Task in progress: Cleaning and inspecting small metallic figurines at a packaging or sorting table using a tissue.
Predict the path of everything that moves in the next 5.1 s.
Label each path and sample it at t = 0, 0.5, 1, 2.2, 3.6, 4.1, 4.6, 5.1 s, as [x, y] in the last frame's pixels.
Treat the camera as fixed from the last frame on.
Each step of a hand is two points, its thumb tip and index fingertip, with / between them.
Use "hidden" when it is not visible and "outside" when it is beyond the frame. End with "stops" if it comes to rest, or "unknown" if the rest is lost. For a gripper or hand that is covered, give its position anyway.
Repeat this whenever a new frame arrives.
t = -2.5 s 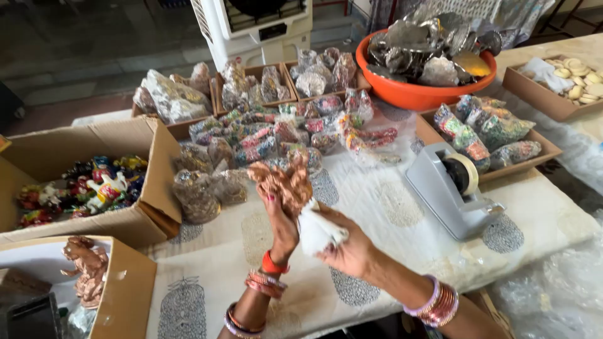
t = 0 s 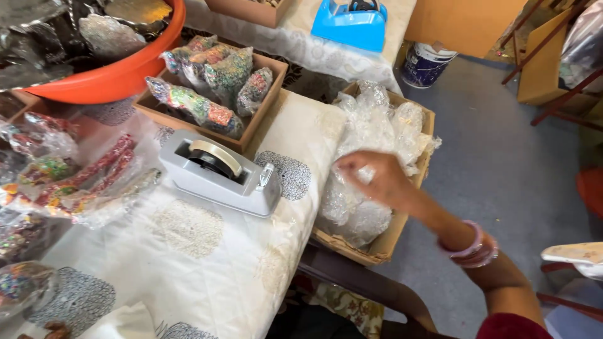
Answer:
clear bubble wrap sheet: hidden [376, 151] [424, 125] [305, 110] outside [21, 300] outside outside
right hand: [340, 176]/[335, 172] [362, 168]/[364, 161] [464, 83]/[440, 76] [411, 65]/[416, 67] [121, 309]/[107, 256] outside outside outside

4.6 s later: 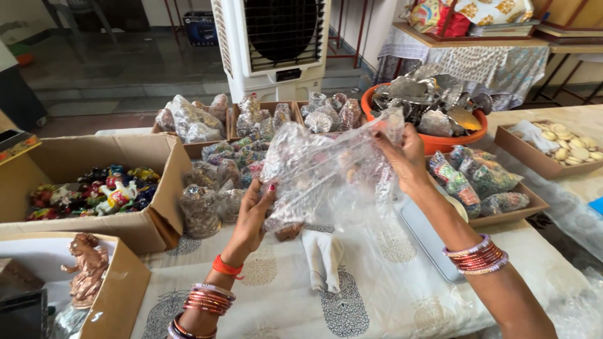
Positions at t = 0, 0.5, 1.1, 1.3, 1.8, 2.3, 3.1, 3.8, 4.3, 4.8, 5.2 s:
copper-colored figurine: [290, 222] [290, 222] [290, 222] [290, 222] [290, 222] [306, 231] [326, 242] [305, 215] [305, 215] [311, 220] [313, 219]
clear bubble wrap sheet: [330, 174] [319, 201] [311, 186] [310, 185] [288, 200] [307, 214] [308, 205] [303, 223] [314, 224] [316, 219] [316, 219]
left hand: [272, 189]/[271, 176] [267, 167]/[270, 158] [267, 214]/[270, 197] [255, 191]/[257, 184] [224, 175]/[229, 174] [264, 225]/[257, 195] [288, 224]/[288, 211] [245, 240]/[250, 235] [298, 213]/[298, 200] [318, 214]/[310, 195] [310, 214]/[310, 200]
right hand: [374, 136]/[383, 127] [350, 172]/[372, 117] [340, 146]/[338, 147] [341, 140]/[337, 139] [329, 154]/[326, 159] [314, 156]/[310, 162] [323, 149]/[316, 155] [328, 177]/[322, 182] [328, 179]/[326, 183] [319, 180]/[321, 169] [326, 186]/[328, 164]

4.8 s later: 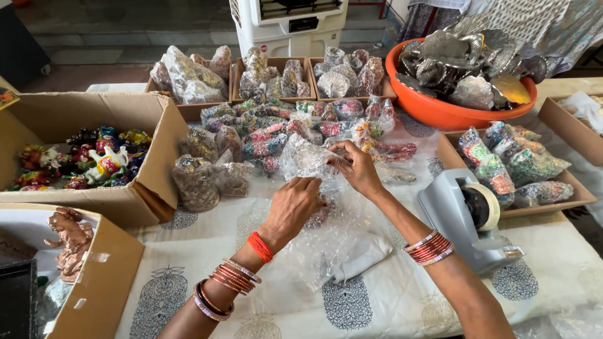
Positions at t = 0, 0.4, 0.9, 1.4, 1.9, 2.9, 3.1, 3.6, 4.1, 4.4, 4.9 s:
copper-colored figurine: [317, 211] [319, 209] [317, 197] [311, 192] [318, 202] [344, 195] [333, 192] [297, 156] [297, 146] [295, 156] [304, 165]
clear bubble wrap sheet: [322, 207] [322, 207] [320, 206] [313, 194] [334, 188] [350, 179] [336, 174] [304, 138] [281, 135] [280, 151] [301, 158]
left hand: [324, 204]/[317, 182] [315, 201]/[317, 186] [315, 195]/[311, 178] [317, 188]/[308, 135] [313, 187]/[307, 142] [339, 248]/[346, 172] [332, 240]/[335, 171] [311, 185]/[294, 147] [303, 179]/[278, 126] [298, 182]/[276, 135] [287, 169]/[297, 149]
right hand: [329, 162]/[332, 149] [336, 171]/[340, 144] [349, 192]/[363, 155] [326, 240]/[330, 201] [328, 232]/[330, 205] [339, 218]/[389, 170] [332, 220]/[357, 164] [286, 184]/[267, 183] [302, 173]/[324, 116] [316, 173]/[324, 109] [352, 189]/[368, 151]

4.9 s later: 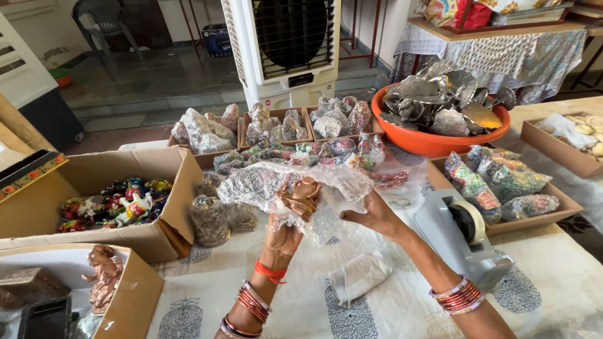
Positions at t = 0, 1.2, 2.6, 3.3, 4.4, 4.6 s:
copper-colored figurine: [300, 196] [292, 201] [304, 207] [315, 231] [316, 252] [315, 250]
clear bubble wrap sheet: [297, 190] [282, 193] [297, 200] [308, 222] [318, 247] [317, 244]
left hand: [285, 201]/[293, 183] [302, 217]/[294, 195] [310, 232]/[309, 199] [319, 246]/[306, 220] [321, 279]/[322, 265] [315, 284]/[322, 261]
right hand: [344, 214]/[355, 180] [316, 239]/[312, 223] [326, 240]/[324, 231] [325, 242]/[329, 215] [329, 255]/[322, 232] [332, 250]/[323, 230]

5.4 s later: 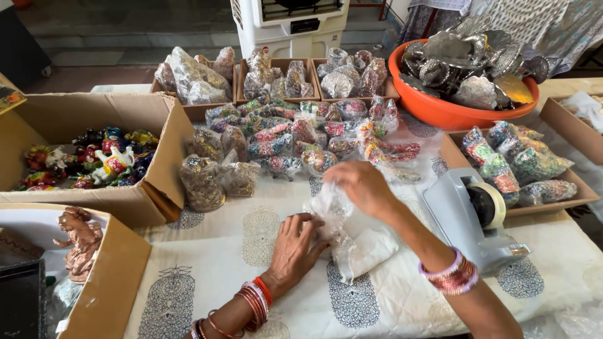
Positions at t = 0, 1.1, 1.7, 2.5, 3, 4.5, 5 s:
clear bubble wrap sheet: [332, 213] [337, 209] [337, 212] [333, 206] [331, 202] [335, 218] [334, 226]
left hand: [325, 244]/[319, 222] [326, 244]/[328, 223] [327, 244]/[326, 212] [330, 239]/[325, 214] [332, 239]/[321, 210] [335, 239]/[318, 206] [331, 242]/[315, 199]
right hand: [338, 183]/[328, 179] [323, 206]/[348, 176] [334, 195]/[332, 178] [336, 199]/[339, 177] [336, 202]/[337, 169] [337, 200]/[325, 183] [347, 213]/[324, 202]

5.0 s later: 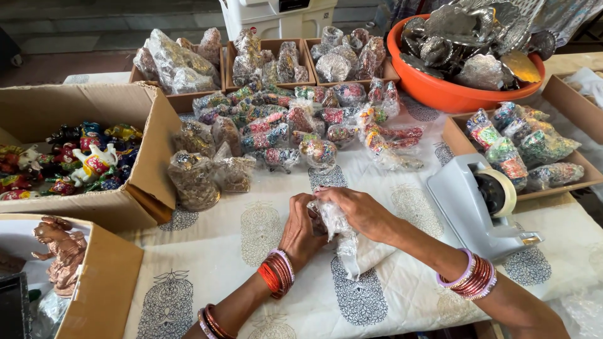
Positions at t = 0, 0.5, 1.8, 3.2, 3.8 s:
clear bubble wrap sheet: [333, 222] [330, 220] [332, 215] [323, 214] [319, 216]
left hand: [330, 238]/[312, 194] [329, 238]/[316, 203] [333, 235]/[324, 204] [316, 217]/[307, 210] [306, 203]/[302, 204]
right hand: [346, 208]/[321, 197] [338, 219]/[325, 212] [343, 217]/[333, 198] [339, 247]/[327, 237] [337, 245]/[323, 227]

